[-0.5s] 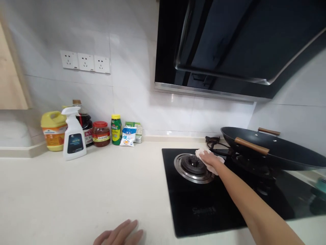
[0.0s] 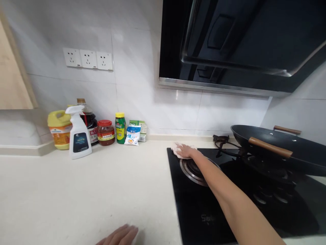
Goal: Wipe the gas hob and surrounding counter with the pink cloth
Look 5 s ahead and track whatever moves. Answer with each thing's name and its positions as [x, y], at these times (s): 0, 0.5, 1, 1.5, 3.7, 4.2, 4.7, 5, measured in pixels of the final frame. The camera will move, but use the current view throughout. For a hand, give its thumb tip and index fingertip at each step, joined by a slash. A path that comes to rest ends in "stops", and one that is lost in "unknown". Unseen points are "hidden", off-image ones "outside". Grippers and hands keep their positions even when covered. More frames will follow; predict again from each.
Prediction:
pink cloth: [203, 166] [183, 175] [229, 181] [210, 197] [165, 151] [156, 171] outside outside

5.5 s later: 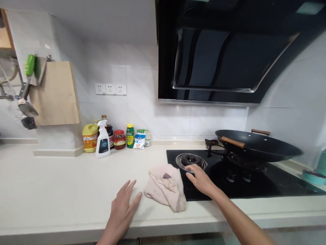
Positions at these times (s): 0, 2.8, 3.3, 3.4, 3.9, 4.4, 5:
pink cloth: [167, 186] [105, 212] [123, 194] [121, 187] [143, 164] [158, 158] [158, 199]
left hand: [137, 192]/[136, 182] [114, 212]/[113, 199] [136, 192]/[131, 180] [134, 184]/[130, 175] [153, 159]/[148, 156] [167, 155]/[162, 152] [168, 203]/[166, 190]
right hand: [187, 173]/[185, 170] [204, 190]/[202, 182] [205, 194]/[203, 186] [206, 196]/[204, 189] [208, 197]/[205, 192] [208, 194]/[205, 192] [208, 198]/[205, 189]

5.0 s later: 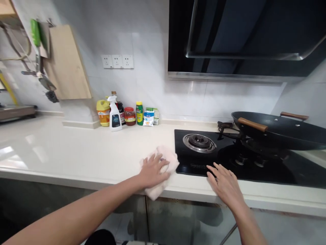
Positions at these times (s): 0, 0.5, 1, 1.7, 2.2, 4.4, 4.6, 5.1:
pink cloth: [161, 170] [134, 162] [164, 148] [136, 181] [116, 166] [212, 133] [219, 137] [218, 150]
left hand: [169, 175]/[169, 164] [143, 162]/[142, 154] [175, 148]/[170, 143] [137, 195]/[143, 177] [126, 162]/[126, 156] [222, 137]/[218, 134] [229, 143]/[226, 139] [230, 159]/[228, 153]

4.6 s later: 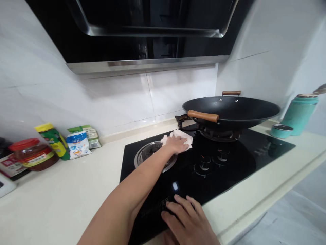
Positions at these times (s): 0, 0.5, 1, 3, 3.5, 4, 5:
pink cloth: [178, 140] [179, 164] [142, 199] [159, 141] [175, 144] [167, 175] [172, 195]
left hand: [189, 145]/[187, 140] [195, 176]/[192, 163] [161, 222]/[160, 195] [98, 238]/[108, 215] [91, 239]/[106, 215] [95, 235]/[109, 212] [102, 229]/[110, 204]
right hand: [164, 228]/[163, 215] [169, 231]/[161, 221] [173, 237]/[172, 240] [157, 139]/[161, 137] [173, 152]/[175, 147] [165, 179]/[169, 170] [169, 197]/[171, 184]

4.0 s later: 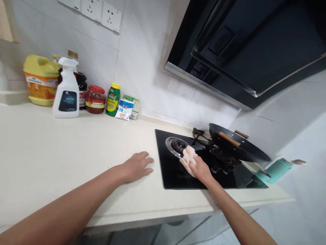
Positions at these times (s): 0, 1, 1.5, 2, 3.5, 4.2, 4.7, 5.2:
pink cloth: [190, 161] [197, 172] [200, 149] [200, 152] [256, 185] [239, 186] [184, 209] [169, 215]
left hand: [152, 169]/[153, 162] [150, 169]/[150, 160] [149, 170]/[150, 160] [154, 171]/[152, 162] [145, 168]/[149, 158] [153, 168]/[152, 159] stops
right hand: [190, 162]/[191, 159] [196, 172]/[196, 166] [197, 145]/[198, 144] [195, 151]/[197, 149] [255, 183]/[259, 185] [239, 189]/[241, 189] [178, 228]/[183, 207] [165, 228]/[165, 226]

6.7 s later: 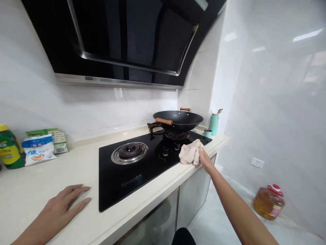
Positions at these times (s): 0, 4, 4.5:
pink cloth: [191, 153] [197, 178] [191, 150]
right hand: [200, 146]/[196, 146] [192, 171]/[198, 165] [184, 143]/[189, 142]

